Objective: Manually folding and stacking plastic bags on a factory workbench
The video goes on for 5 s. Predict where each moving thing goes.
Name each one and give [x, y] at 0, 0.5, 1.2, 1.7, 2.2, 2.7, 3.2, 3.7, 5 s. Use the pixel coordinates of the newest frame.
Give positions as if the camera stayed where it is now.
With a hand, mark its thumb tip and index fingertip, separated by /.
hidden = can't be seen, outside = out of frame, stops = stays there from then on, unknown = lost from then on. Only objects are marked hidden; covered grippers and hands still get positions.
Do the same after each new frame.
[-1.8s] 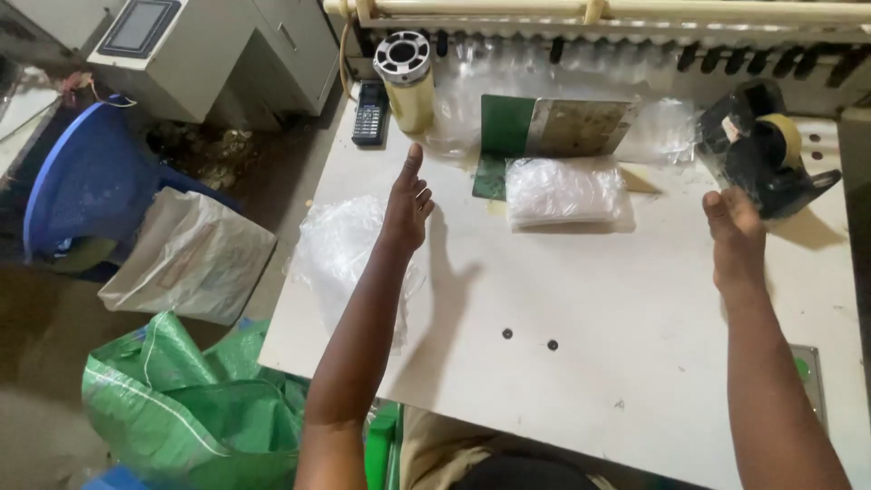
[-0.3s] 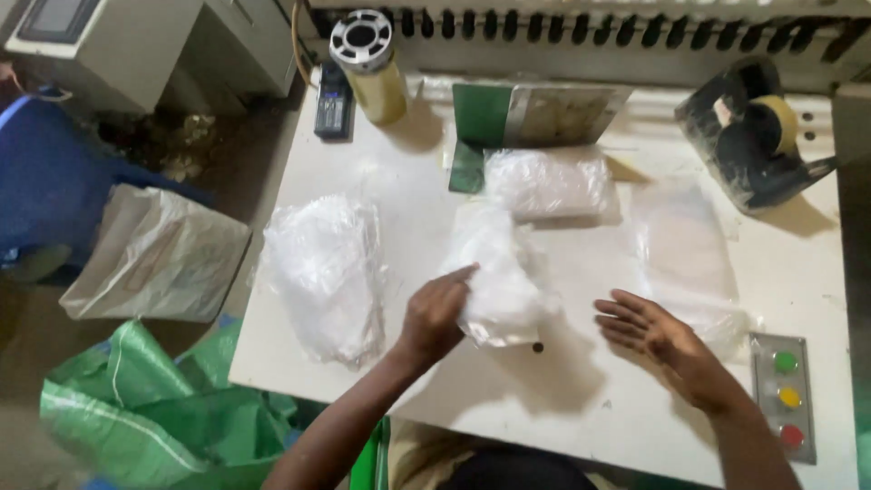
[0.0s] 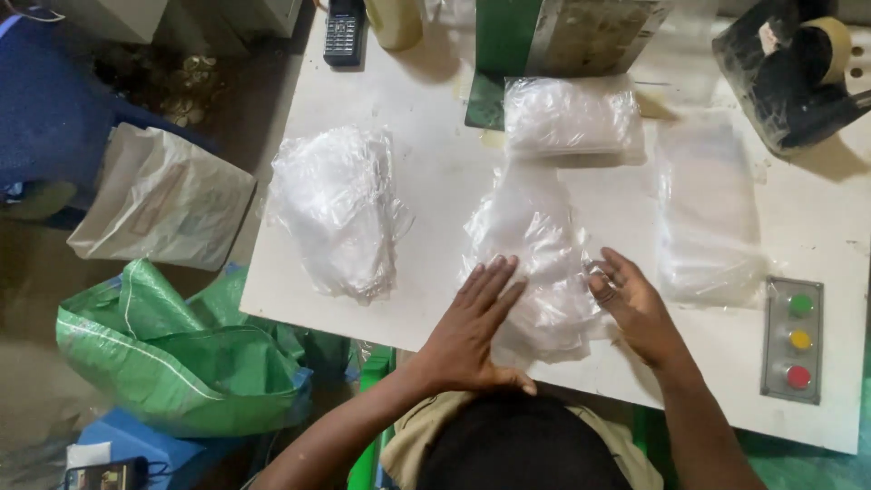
stack of clear plastic bags: [531, 259] [549, 253] [542, 293] [559, 301] [537, 277] [528, 298] [559, 316] [639, 317] [588, 301]
single clear plastic bag: hidden hidden hidden hidden hidden hidden hidden [377, 237] [552, 276]
left hand: [536, 398]/[529, 280] [514, 253]/[491, 253] [540, 290]/[511, 274] [533, 294]/[534, 294] [528, 272]/[504, 251] [529, 284]/[518, 269] [400, 245]/[386, 230] [424, 256]/[434, 260] [532, 294]/[537, 292]
right hand: [597, 284]/[611, 252] [495, 320]/[500, 277] [540, 292]/[544, 273] [583, 342]/[556, 315] [534, 345]/[536, 288] [524, 317]/[532, 301] [548, 323]/[559, 291] [641, 313]/[643, 294] [594, 332]/[593, 298]

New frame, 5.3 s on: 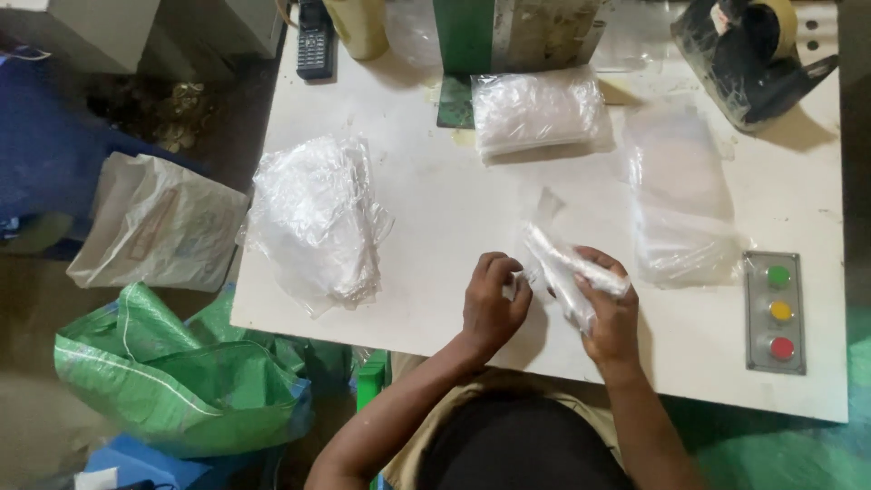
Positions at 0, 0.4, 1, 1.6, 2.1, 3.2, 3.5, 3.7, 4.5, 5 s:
stack of clear plastic bags: [572, 272] [534, 250] [515, 240] [507, 265] [467, 247] [460, 216] stops
stack of clear plastic bags: [678, 195] [678, 195] [678, 195] [678, 195] [678, 195] [579, 259] [562, 268] [588, 192] [569, 265] [559, 290]
single clear plastic bag: [542, 238] [525, 241] [515, 240] [516, 267] [467, 247] [460, 216] stops
left hand: [516, 276]/[521, 269] [559, 299]/[563, 295] [546, 313]/[557, 313] [509, 246]/[501, 215] [484, 285]/[475, 236] [583, 260]/[568, 254] [557, 257]/[547, 259] [594, 215]/[575, 208] [540, 262]/[533, 236] [551, 281]/[545, 275]
right hand: [576, 274]/[583, 252] [557, 269]/[555, 256] [550, 258]/[545, 273] [610, 202]/[609, 179] [460, 259]/[481, 202] [580, 251]/[579, 227] [625, 235]/[592, 262] [589, 212]/[592, 200] [551, 309]/[550, 270] [555, 306]/[568, 263]

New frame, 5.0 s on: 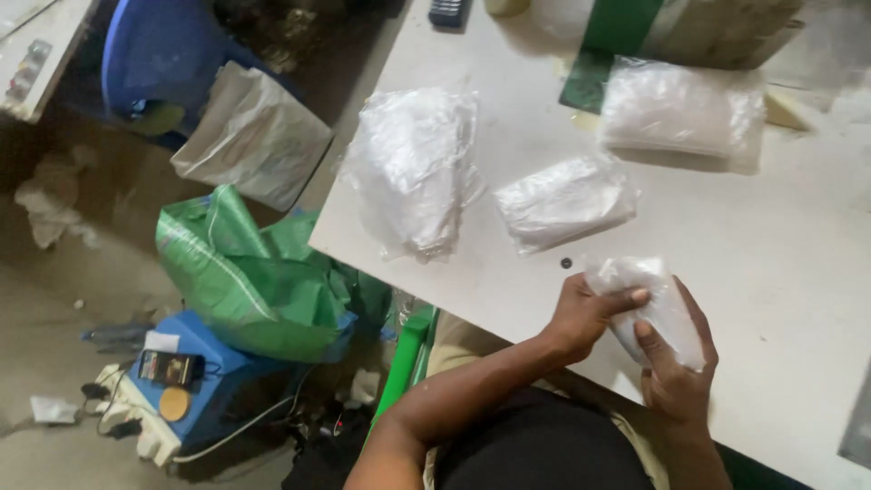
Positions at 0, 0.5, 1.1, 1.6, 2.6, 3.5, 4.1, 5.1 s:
stack of clear plastic bags: [646, 310] [690, 325] outside [685, 343] [695, 341] [674, 297] [632, 293] [637, 303]
single clear plastic bag: hidden hidden [626, 287] [705, 291] [718, 281] [672, 288] [632, 293] [642, 306]
left hand: [646, 298]/[640, 290] [408, 201]/[391, 197] [612, 262]/[620, 288] [631, 313]/[625, 312] [645, 316]/[688, 308] [684, 348]/[681, 351] [655, 369]/[663, 358] [659, 368]/[655, 355]
right hand: [643, 324]/[670, 286] [689, 331]/[699, 318] outside [713, 374]/[679, 324] [700, 355]/[691, 319] [693, 342]/[688, 330] [668, 314]/[647, 310] [742, 279]/[751, 252]

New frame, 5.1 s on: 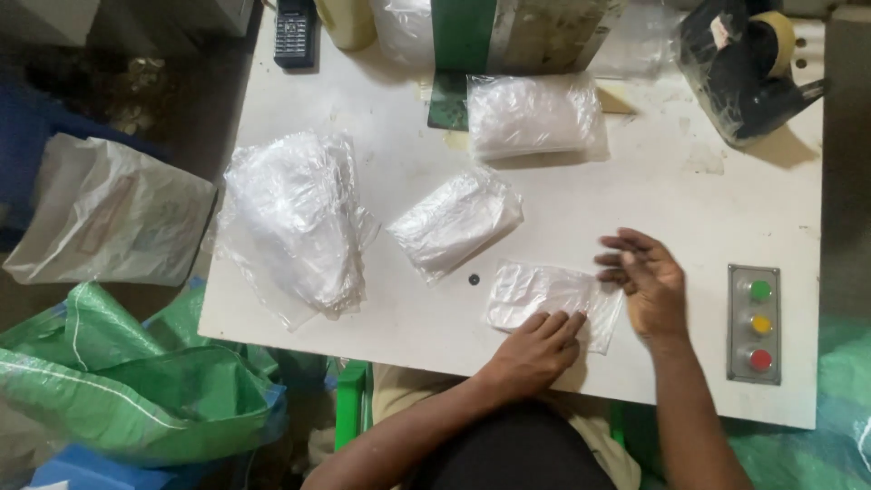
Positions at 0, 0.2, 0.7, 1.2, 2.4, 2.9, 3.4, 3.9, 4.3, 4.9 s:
stack of clear plastic bags: [455, 222] [455, 222] [455, 222] [455, 222] [455, 222] [455, 222] [455, 222] [502, 260] [541, 291] hidden
stack of clear plastic bags: [548, 299] [549, 302] [571, 334] [550, 367] [505, 293] [533, 287] [584, 343] [460, 227] [539, 281] [529, 114]
single clear plastic bag: [553, 302] [554, 302] [571, 334] [550, 367] [506, 292] [535, 287] [585, 343] [460, 227] [539, 282] hidden
left hand: [582, 356]/[575, 345] [601, 326]/[605, 318] [536, 311]/[545, 314] [541, 328]/[537, 321] [504, 306]/[496, 304] [555, 310]/[554, 316] [584, 329]/[580, 332] [450, 259]/[454, 251] [537, 325]/[517, 282] [518, 125]/[517, 85]
right hand: [625, 256]/[625, 230] [603, 332]/[623, 269] [586, 357]/[585, 326] [565, 329]/[561, 318] [818, 69]/[831, 76] [702, 192]/[707, 194] [578, 351]/[578, 305] outside [567, 288]/[572, 272] [520, 117]/[521, 82]

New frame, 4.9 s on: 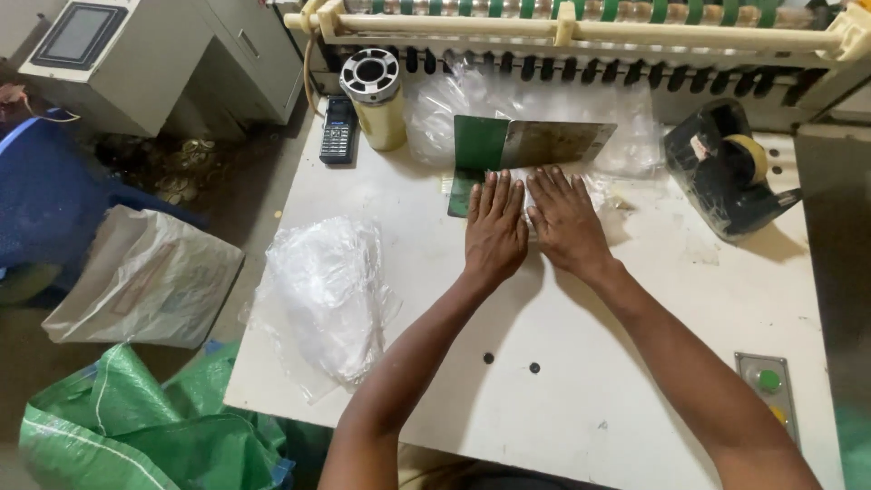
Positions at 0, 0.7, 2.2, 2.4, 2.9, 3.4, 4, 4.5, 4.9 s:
stack of clear plastic bags: hidden hidden [442, 119] [442, 119] [442, 119] [442, 119] [464, 108] [441, 250] [533, 398]
stack of clear plastic bags: hidden hidden [628, 143] [628, 143] [628, 143] [628, 143] [608, 134] [678, 261] [678, 261]
left hand: [524, 216]/[523, 183] [441, 69]/[497, 88] [493, 274]/[481, 290] [491, 274]/[481, 291] [481, 256]/[477, 265] [385, 101]/[420, 155] [473, 125]/[462, 127] [436, 271]/[437, 258] [498, 332]/[506, 345]
right hand: [526, 210]/[527, 180] [682, 211]/[649, 213] [651, 271]/[642, 270] [730, 273]/[750, 271] [704, 234]/[758, 216] [650, 147]/[655, 168] [607, 152]/[616, 146] [639, 344]/[669, 267] [550, 382]/[544, 367]

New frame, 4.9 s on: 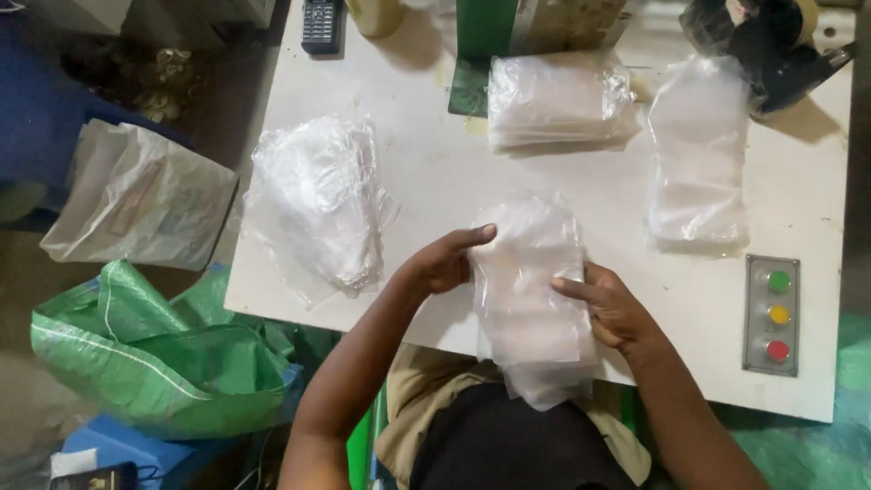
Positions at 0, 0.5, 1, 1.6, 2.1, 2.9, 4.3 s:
stack of clear plastic bags: [533, 297] [590, 236] [532, 236] [515, 251] [535, 273] [706, 272] [588, 289]
single clear plastic bag: hidden hidden hidden hidden hidden [513, 251] [565, 247]
left hand: [500, 228]/[507, 244] [543, 236]/[536, 226] [502, 259]/[487, 251] [504, 265]/[496, 264] [505, 269]/[485, 228] [493, 260]/[514, 251] [545, 277]/[570, 264]
right hand: [551, 279]/[545, 266] [567, 234]/[570, 226] [540, 313]/[599, 239] [521, 271]/[525, 236] [521, 281]/[533, 252] [700, 284]/[728, 265] [589, 284]/[574, 270]

